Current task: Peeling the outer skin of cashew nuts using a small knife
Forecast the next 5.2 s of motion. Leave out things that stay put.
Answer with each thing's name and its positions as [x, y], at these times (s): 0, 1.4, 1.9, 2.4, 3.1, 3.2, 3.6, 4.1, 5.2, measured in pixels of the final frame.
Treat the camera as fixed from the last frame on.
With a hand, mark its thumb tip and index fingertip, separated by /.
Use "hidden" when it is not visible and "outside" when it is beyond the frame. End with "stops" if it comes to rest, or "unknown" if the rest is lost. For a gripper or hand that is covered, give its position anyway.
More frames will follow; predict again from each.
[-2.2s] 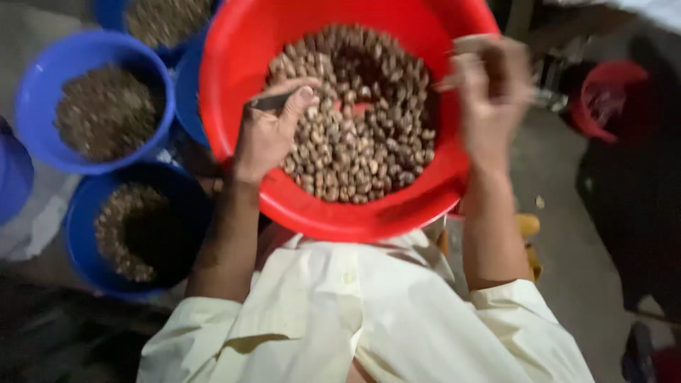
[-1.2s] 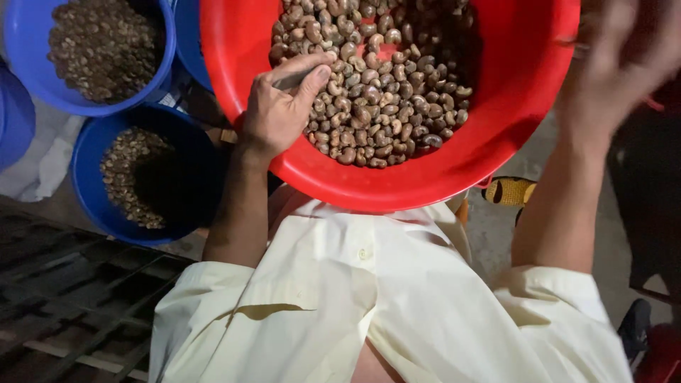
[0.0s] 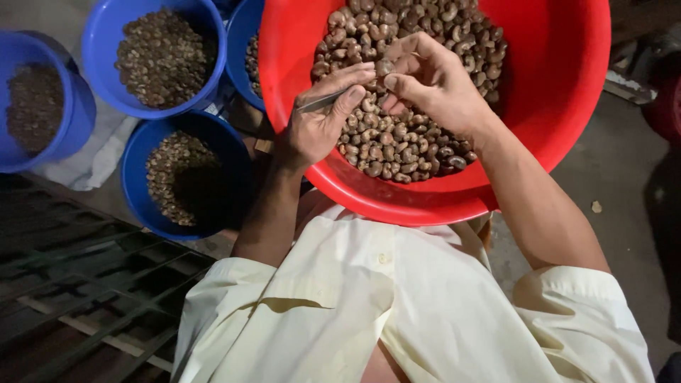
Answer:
small metal knife: [323, 101] [323, 125] [322, 128] [316, 124] [316, 126] [316, 126] [314, 126] [323, 125] [322, 121]
brown cashew nut: [384, 68] [380, 88] [375, 92] [371, 89] [377, 88] [378, 87] [377, 84] [376, 88] hidden
left hand: [359, 92]/[372, 75] [359, 113]/[373, 95] [359, 119]/[370, 98] [351, 111]/[362, 93] [351, 113]/[365, 95] [351, 111]/[365, 95] [348, 111]/[361, 93] [356, 113]/[368, 94] [358, 111]/[370, 92]
right hand: [387, 78]/[386, 59] [383, 108]/[381, 83] [380, 109]/[379, 85] [368, 111]/[369, 96] [376, 101]/[374, 81] [379, 94]/[378, 77] [380, 96]/[371, 73] [378, 100]/[377, 77] [680, 87]/[661, 95]

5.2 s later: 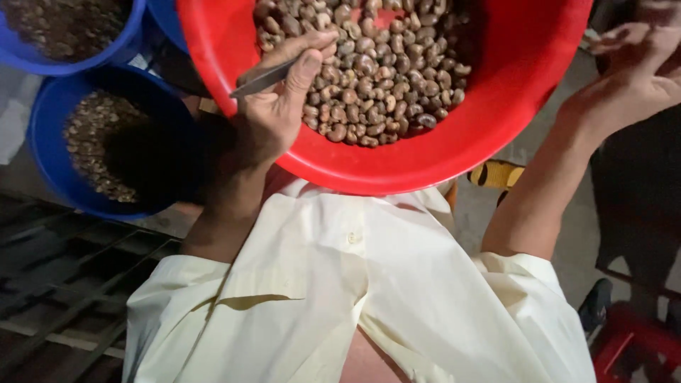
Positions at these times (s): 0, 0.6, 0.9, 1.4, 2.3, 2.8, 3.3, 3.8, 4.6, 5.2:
small metal knife: [268, 78] [280, 77] [280, 77] [274, 79] [266, 74] [254, 74] [262, 76] [269, 76] [265, 81] [263, 80]
brown cashew nut: hidden hidden hidden hidden [332, 32] [325, 41] [325, 48] [328, 41] [331, 37] [333, 35]
left hand: [314, 63]/[328, 38] [319, 65]/[333, 47] [322, 67]/[333, 49] [316, 65]/[333, 54] [306, 56]/[321, 39] [294, 51]/[311, 34] [306, 57]/[318, 37] stops
right hand: [663, 33]/[641, 43] [541, 96]/[541, 96] outside [359, 63]/[357, 54] [329, 59]/[315, 15] [328, 67]/[314, 21] [326, 71]/[318, 25] [323, 58]/[328, 25] [325, 48]/[332, 31] [326, 49]/[329, 23]

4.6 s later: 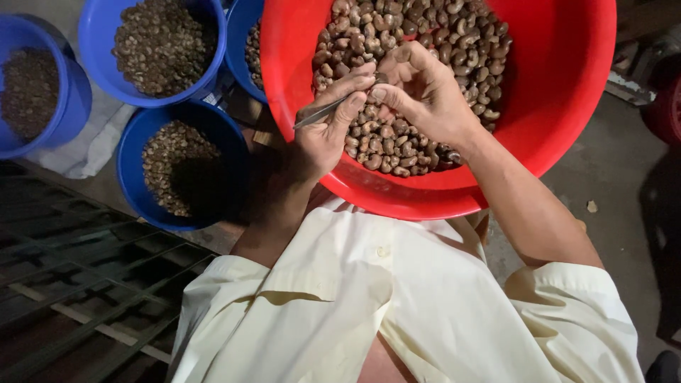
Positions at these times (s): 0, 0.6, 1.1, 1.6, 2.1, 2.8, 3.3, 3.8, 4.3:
left hand: [359, 98]/[370, 81] [359, 97]/[370, 81] [354, 94]/[365, 78] [356, 95]/[366, 84] [362, 93]/[373, 85] [361, 94]/[373, 89] [359, 94]/[374, 88] [361, 96]/[375, 91] [366, 98]/[381, 94]
right hand: [374, 88]/[381, 75] [374, 90]/[378, 70] [375, 95]/[380, 80] [422, 58]/[429, 50] [630, 118]/[636, 119] [644, 76]/[641, 73] [516, 77]/[534, 43] [427, 66]/[424, 63] [417, 78]/[431, 61]

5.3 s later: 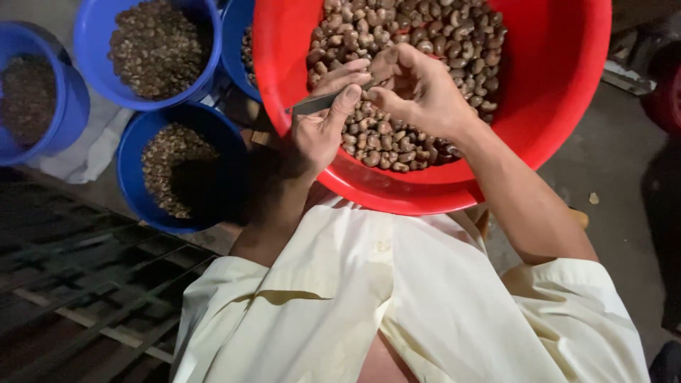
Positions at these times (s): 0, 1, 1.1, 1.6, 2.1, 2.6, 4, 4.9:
right hand: [368, 92]/[375, 79] [366, 95]/[376, 79] [368, 92]/[379, 79] [369, 96]/[376, 78] [371, 95]/[374, 77] [369, 96]/[377, 78] [377, 97]/[383, 87] [379, 98]/[400, 95]

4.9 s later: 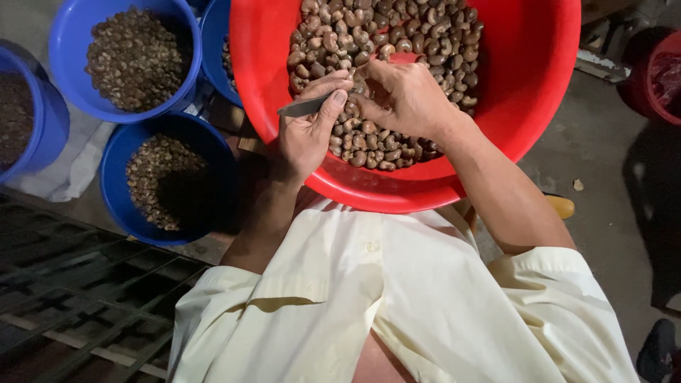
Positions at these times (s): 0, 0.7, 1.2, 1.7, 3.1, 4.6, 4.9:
small metal knife: [309, 105] [296, 104] [295, 106] [300, 109] [295, 111] [298, 109] [301, 108]
left hand: [338, 94]/[350, 86] [330, 90]/[341, 75] stops
right hand: [361, 98]/[381, 94] [356, 97]/[373, 92] [351, 89]/[365, 98] [354, 77]/[342, 96] [352, 84]/[352, 83] [352, 82]/[359, 88] [352, 83]/[356, 88]

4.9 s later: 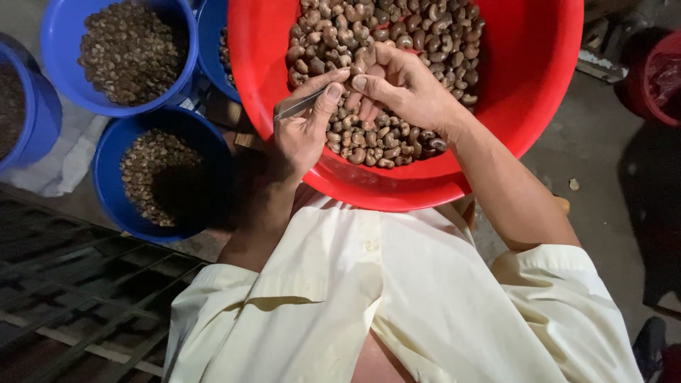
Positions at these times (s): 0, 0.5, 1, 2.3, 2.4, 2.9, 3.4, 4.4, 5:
small metal knife: [302, 104] [307, 103] [309, 103] [306, 104] [306, 104] [298, 107] [300, 109] [305, 100] [316, 99]
left hand: [337, 89]/[345, 73] [338, 91]/[346, 76] [340, 91]/[347, 77] [338, 91]/[346, 75] [340, 92]/[346, 74] [335, 92]/[345, 75] [338, 95]/[347, 78] [342, 88]/[352, 76] [354, 93]/[363, 81]
right hand: [354, 79]/[358, 84] [353, 82]/[358, 86] [352, 84]/[360, 87] [353, 86]/[359, 86] [354, 82]/[362, 82] [354, 84]/[360, 79] [352, 88]/[361, 79] [614, 98]/[614, 95] [596, 106]/[602, 96]

